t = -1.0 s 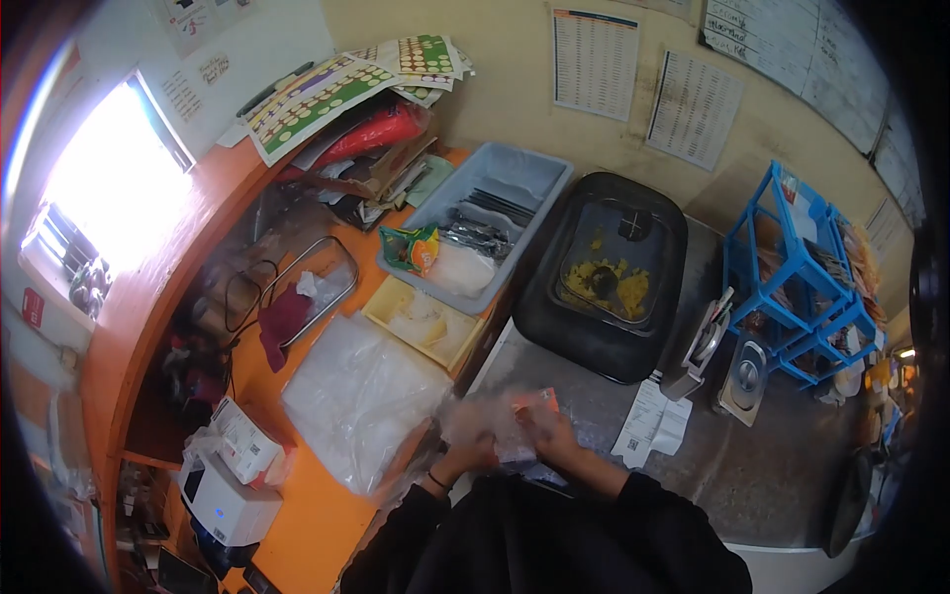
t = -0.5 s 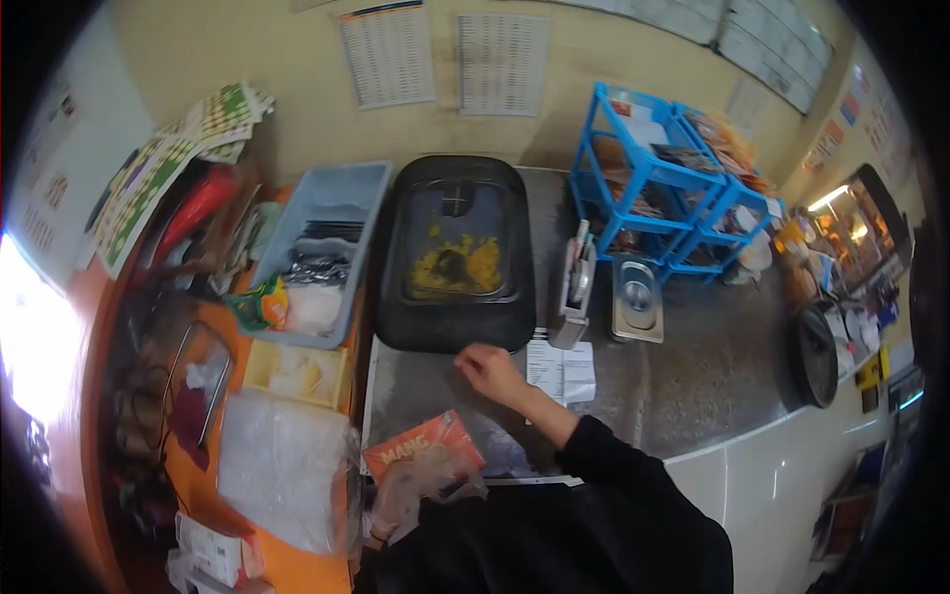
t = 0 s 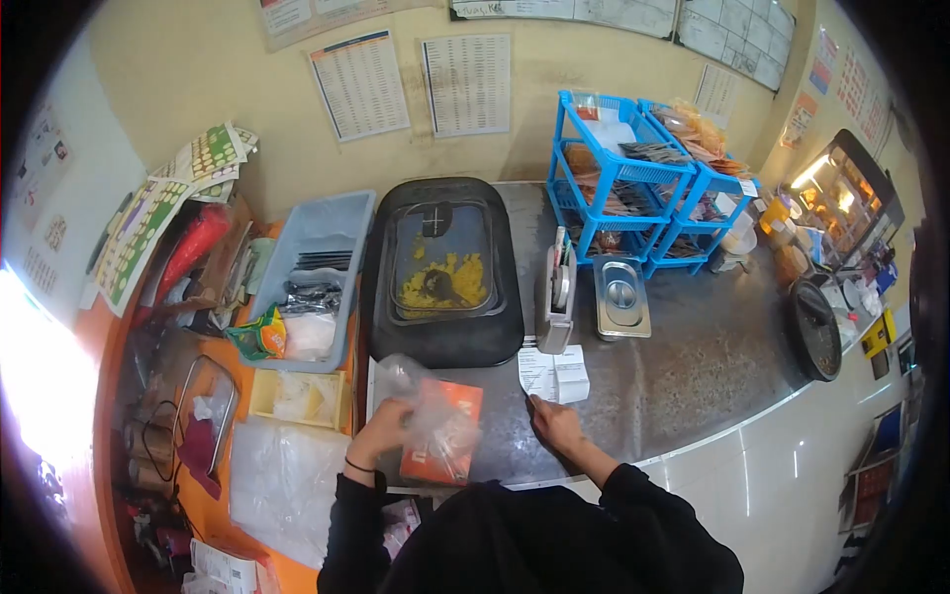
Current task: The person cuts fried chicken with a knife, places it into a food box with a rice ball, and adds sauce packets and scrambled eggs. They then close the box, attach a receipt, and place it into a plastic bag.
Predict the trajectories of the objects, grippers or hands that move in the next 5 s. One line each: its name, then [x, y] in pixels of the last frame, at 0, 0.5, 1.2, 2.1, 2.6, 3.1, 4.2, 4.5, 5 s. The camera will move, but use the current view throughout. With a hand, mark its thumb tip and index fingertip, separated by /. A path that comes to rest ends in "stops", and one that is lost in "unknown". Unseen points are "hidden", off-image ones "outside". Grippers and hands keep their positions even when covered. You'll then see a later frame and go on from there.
orange food box in clear plastic bag: [441, 429] [432, 433] [432, 424] [432, 424] [432, 424] [431, 422] [441, 365] stops
long printed receipt: [539, 376] [477, 411] [464, 433] [464, 434] [461, 434] [460, 435] [479, 363] stops
left hand: [420, 431]/[421, 411] [460, 415]/[465, 388] [461, 465]/[467, 420] [462, 465]/[466, 422] [460, 464]/[465, 423] [456, 469]/[462, 431] [474, 419]/[477, 405] [476, 420]/[477, 405] [484, 408]/[475, 404]
right hand: [535, 415]/[536, 394] [464, 452]/[459, 437] [562, 309]/[560, 319] [519, 357]/[521, 361] [475, 390]/[466, 374] [487, 379]/[489, 374] [516, 386]/[513, 393] [491, 412]/[483, 421] [494, 420]/[505, 419]

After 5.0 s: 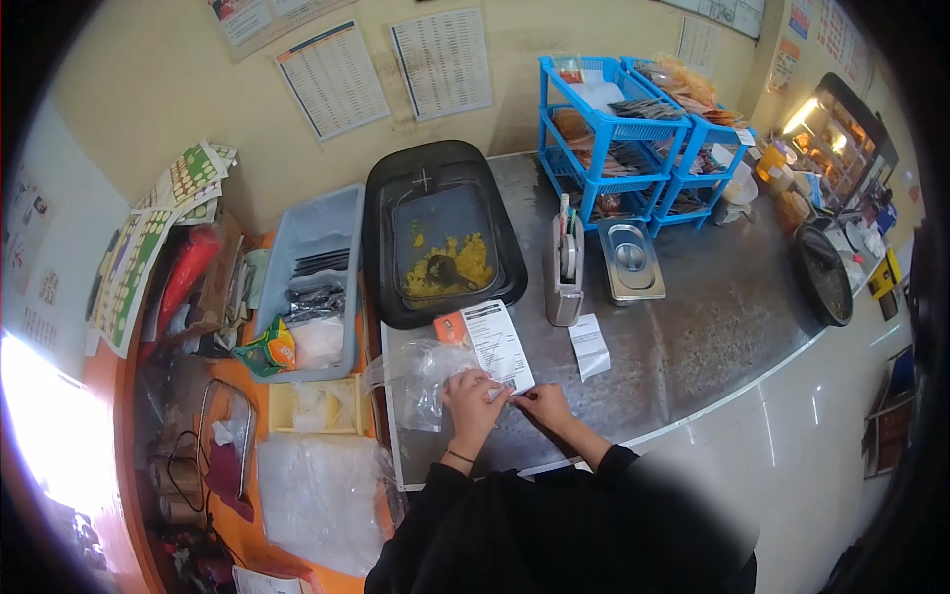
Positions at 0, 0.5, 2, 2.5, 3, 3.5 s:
orange food box in clear plastic bag: [457, 353] [466, 356] [459, 363] [458, 363] [457, 372] [343, 586]
long printed receipt: [499, 346] [502, 349] [491, 345] [489, 342] [468, 344] [371, 592]
short white paper slip: [589, 346] [582, 350] hidden [432, 465] [425, 580] outside
left hand: [507, 392]/[498, 389] [527, 405]/[521, 394] unknown
right hand: [518, 402]/[529, 399] [591, 343]/[606, 324] [488, 416]/[483, 403] [484, 413]/[470, 395] [424, 349]/[415, 343] [303, 582]/[290, 574]

